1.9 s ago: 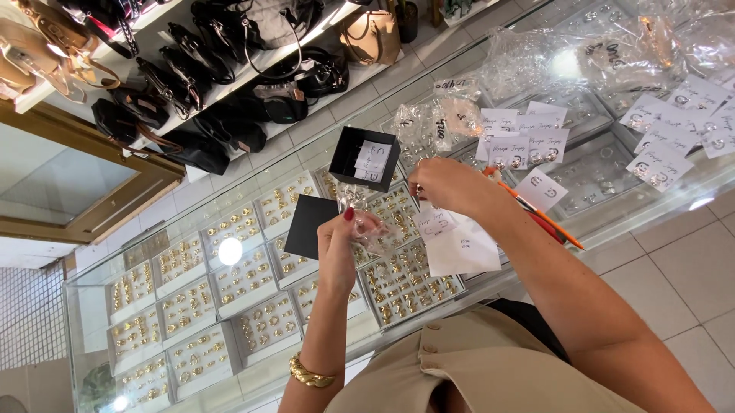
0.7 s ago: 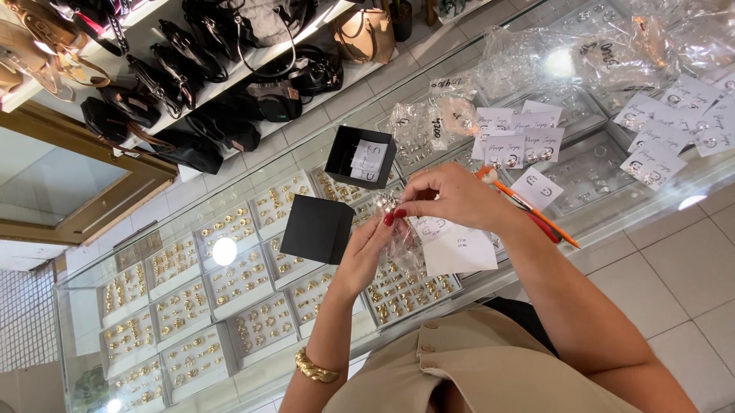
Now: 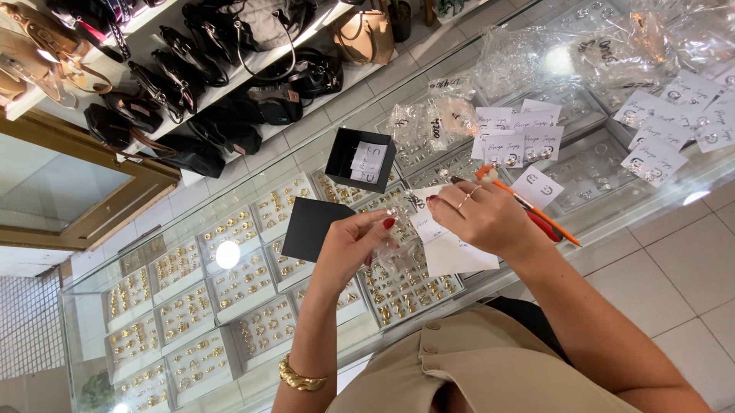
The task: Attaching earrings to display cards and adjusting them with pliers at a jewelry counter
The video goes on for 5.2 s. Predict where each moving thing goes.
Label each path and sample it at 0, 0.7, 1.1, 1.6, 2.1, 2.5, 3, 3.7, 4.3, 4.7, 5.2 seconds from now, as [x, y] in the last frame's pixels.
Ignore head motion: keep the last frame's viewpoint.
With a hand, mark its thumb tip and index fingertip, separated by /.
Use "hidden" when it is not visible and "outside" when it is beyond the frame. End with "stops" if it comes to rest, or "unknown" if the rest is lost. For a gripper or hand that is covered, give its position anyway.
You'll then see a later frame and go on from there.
small clear plastic bag: [397, 239] [390, 239] [385, 239] [386, 239] [353, 221] [324, 197] [356, 165] [445, 156] outside hidden hidden
left hand: [392, 223]/[394, 222] [388, 228]/[392, 231] [395, 220]/[386, 235] [395, 219]/[379, 232] [348, 198]/[359, 203] [295, 188]/[327, 177] [340, 172]/[348, 154] [449, 194]/[421, 142] [431, 217]/[447, 194] [380, 196]/[387, 191] [412, 230]/[407, 220]
right hand: [437, 196]/[448, 209] [421, 215]/[423, 227] [418, 217]/[416, 220] [415, 220]/[404, 223] [397, 240]/[389, 240] [377, 255]/[388, 237] [373, 269]/[385, 236] [466, 175]/[462, 158] outside outside/[721, 25] [480, 203]/[457, 197]

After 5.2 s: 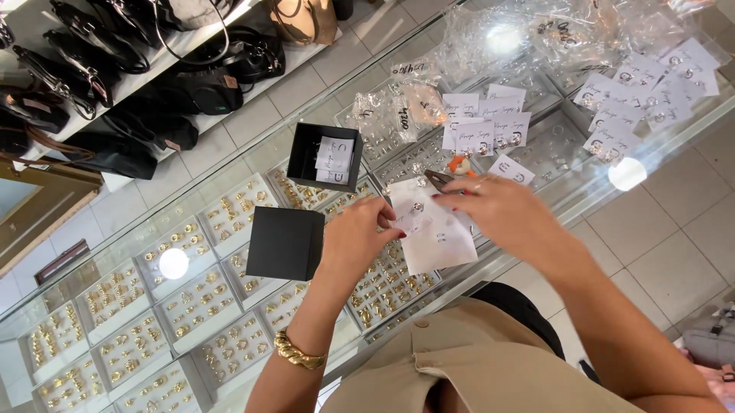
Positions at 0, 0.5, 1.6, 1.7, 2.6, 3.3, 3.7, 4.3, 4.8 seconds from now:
white earring display card: [415, 215] [405, 218] [413, 216] [412, 213] [428, 209] [438, 219] [455, 244] [454, 253] [348, 189]
small silver hoop earring: [418, 208] [414, 209] [444, 216] [452, 213] [427, 225] [446, 229] [466, 232] [463, 246] [358, 191]
left hand: [396, 233]/[389, 223] [404, 236]/[401, 206] [403, 216]/[392, 206] [401, 227]/[385, 209] [412, 222]/[413, 221] [427, 243]/[428, 240] [442, 278]/[447, 277] [423, 284]/[431, 273] [321, 204]/[324, 188]
right hand: [469, 201]/[444, 197] [416, 212]/[416, 203] [445, 220]/[445, 209] [453, 215]/[452, 207] [450, 230]/[440, 233] [454, 229]/[454, 232] [475, 239]/[473, 252] [450, 263]/[460, 260] [404, 199]/[401, 189]

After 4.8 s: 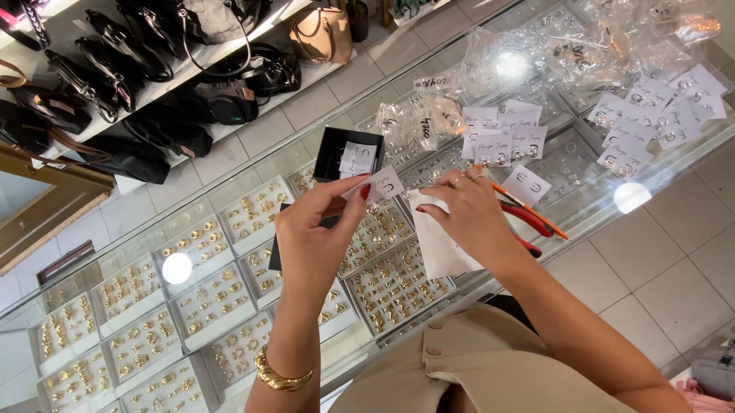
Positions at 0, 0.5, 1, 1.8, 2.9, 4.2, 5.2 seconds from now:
red-handled pliers: [519, 220] [519, 220] [519, 220] [519, 220] [519, 220] [554, 237] [516, 291]
white earring display card: [378, 186] [383, 173] [418, 198] [453, 226] [461, 242] [454, 282] [436, 317]
small silver hoop earring: [388, 187] [390, 176] hidden hidden [449, 255] [451, 294] [435, 338]
small silver hoop earring: hidden [410, 197] [416, 213] [455, 217] hidden hidden [431, 309]
left hand: [359, 193]/[364, 178] [367, 186]/[379, 174] [402, 204]/[397, 178] [441, 248]/[435, 246] [443, 251]/[445, 229] [398, 285]/[417, 282] [383, 330]/[404, 320]
right hand: [425, 202]/[423, 192] [419, 204]/[416, 195] [435, 220]/[442, 210] [461, 229]/[496, 224] [438, 230]/[434, 212] [564, 273]/[597, 245] [561, 307]/[598, 287]

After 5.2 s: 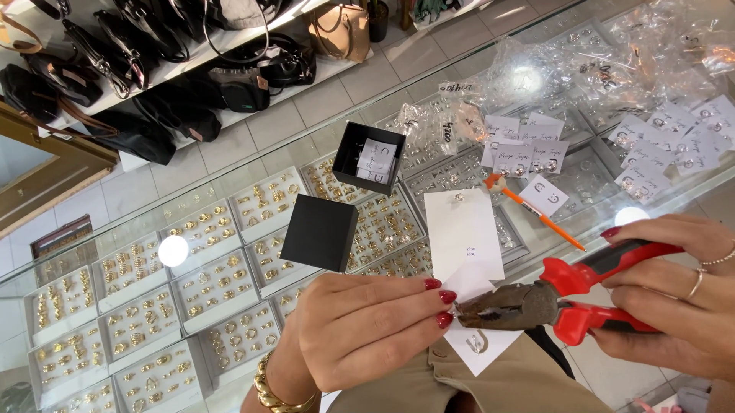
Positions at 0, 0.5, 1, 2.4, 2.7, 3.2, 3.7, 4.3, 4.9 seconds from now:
red-handled pliers: [567, 301] [564, 307] [567, 310] [584, 295] [583, 292] [579, 299] [573, 294] [572, 298] [573, 301]
small silver hoop earring: [477, 341] [475, 348] [476, 349] [482, 335] [486, 329] [478, 335] [486, 323] [487, 328] [497, 340]
small silver hoop earring: [458, 312] [460, 321] [461, 325] [455, 305] [460, 305] [468, 305] [476, 305] [458, 304] [460, 315]
left hand: [423, 329]/[442, 321] [424, 336]/[444, 327] [424, 338]/[444, 329] [427, 323]/[441, 318] [425, 318]/[450, 310] [423, 319]/[447, 311] [433, 306]/[455, 301] [415, 318]/[445, 310] [432, 330]/[452, 327]
right hand: [585, 322]/[624, 305] [587, 325]/[627, 310] [590, 324]/[628, 308] [595, 310]/[625, 297] [592, 301]/[623, 297] [588, 305]/[619, 304] [582, 308]/[616, 302] stops

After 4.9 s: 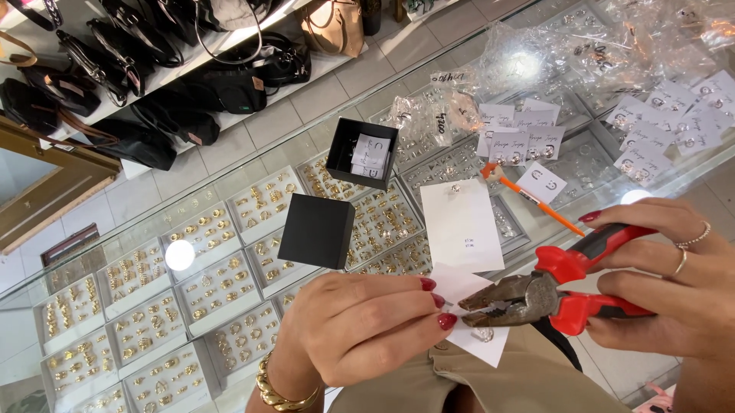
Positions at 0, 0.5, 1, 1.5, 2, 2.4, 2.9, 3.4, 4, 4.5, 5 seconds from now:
red-handled pliers: [563, 290] [557, 302] [557, 305] [562, 312] [562, 313] [564, 314] [564, 313] [562, 309] [489, 247] [476, 257] [474, 254]
white earring display card: [472, 315] [468, 329] [466, 332] [467, 335] [467, 336] [468, 335] [468, 336] [469, 332] [400, 244] [433, 191] [534, 150]
small silver hoop earring: [482, 334] [472, 352] [474, 358] [479, 364] [479, 364] [479, 363] [480, 368] [488, 360] [435, 245] [410, 190] [486, 172]
small silver hoop earring: [448, 311] [450, 322] [455, 329] hidden hidden hidden hidden hidden hidden [426, 205] [499, 184]
left hand: [417, 327]/[438, 322] [412, 334]/[429, 332] [410, 340]/[427, 340] [408, 347]/[429, 350] [408, 345]/[430, 348] [408, 344]/[429, 348] [407, 350]/[428, 353] [416, 349]/[433, 349] [417, 265]/[388, 241] [434, 219]/[422, 213] [468, 236]/[443, 176]
right hand: [576, 302]/[607, 292] [574, 310]/[606, 301] [574, 306]/[605, 299] [572, 319]/[613, 302] [573, 331]/[614, 300] [574, 331]/[615, 301] [575, 325]/[610, 300] [580, 312]/[613, 302] [498, 268]/[509, 264] [484, 281]/[501, 264] [554, 167]/[560, 154]

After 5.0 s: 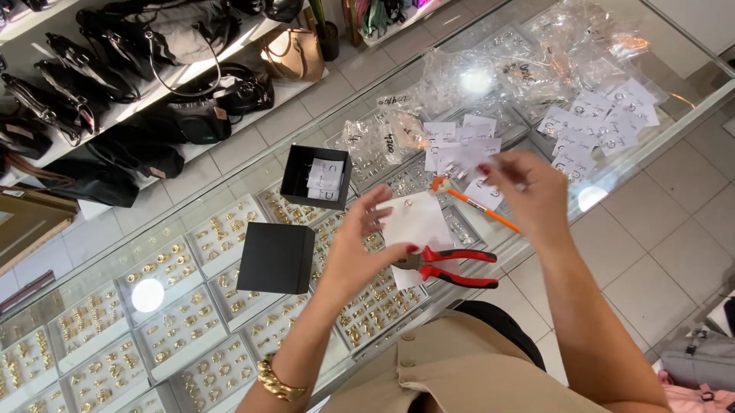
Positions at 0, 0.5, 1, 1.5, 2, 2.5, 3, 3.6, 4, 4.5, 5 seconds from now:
white earring display card: [469, 159] [516, 155] stops
white earring display card: [327, 173] [327, 173] [326, 172] [330, 171] [327, 153] [424, 192] [397, 191] [411, 201] [418, 214] [446, 232] [466, 265]
open black box: [316, 177] [316, 177] [316, 177] [330, 174] [336, 173] [324, 171] stops
small silver hoop earring: [433, 183] [506, 158] stops
small silver hoop earring: [448, 193] [519, 164] stops
small silver hoop earring: [408, 203] [408, 203] [405, 203] [410, 204] [421, 210] hidden hidden hidden hidden [452, 222] [476, 248]
left hand: [411, 246]/[384, 191] [333, 230]/[337, 229] [321, 177]/[306, 176] [321, 175]/[317, 166] [316, 165]/[311, 154] [409, 219]/[421, 209] [389, 206]/[379, 179] [399, 221]/[398, 211] [409, 232]/[410, 218] [435, 266]/[438, 253] [459, 331]/[436, 230]
right hand: [485, 174]/[489, 162] [522, 153]/[531, 132] [411, 206]/[404, 199] [417, 211]/[410, 197] [426, 210]/[417, 202] [414, 221]/[406, 219] [435, 226]/[434, 215] [423, 220]/[421, 218] [431, 223]/[431, 216] [449, 234]/[457, 238] [459, 250]/[479, 270]

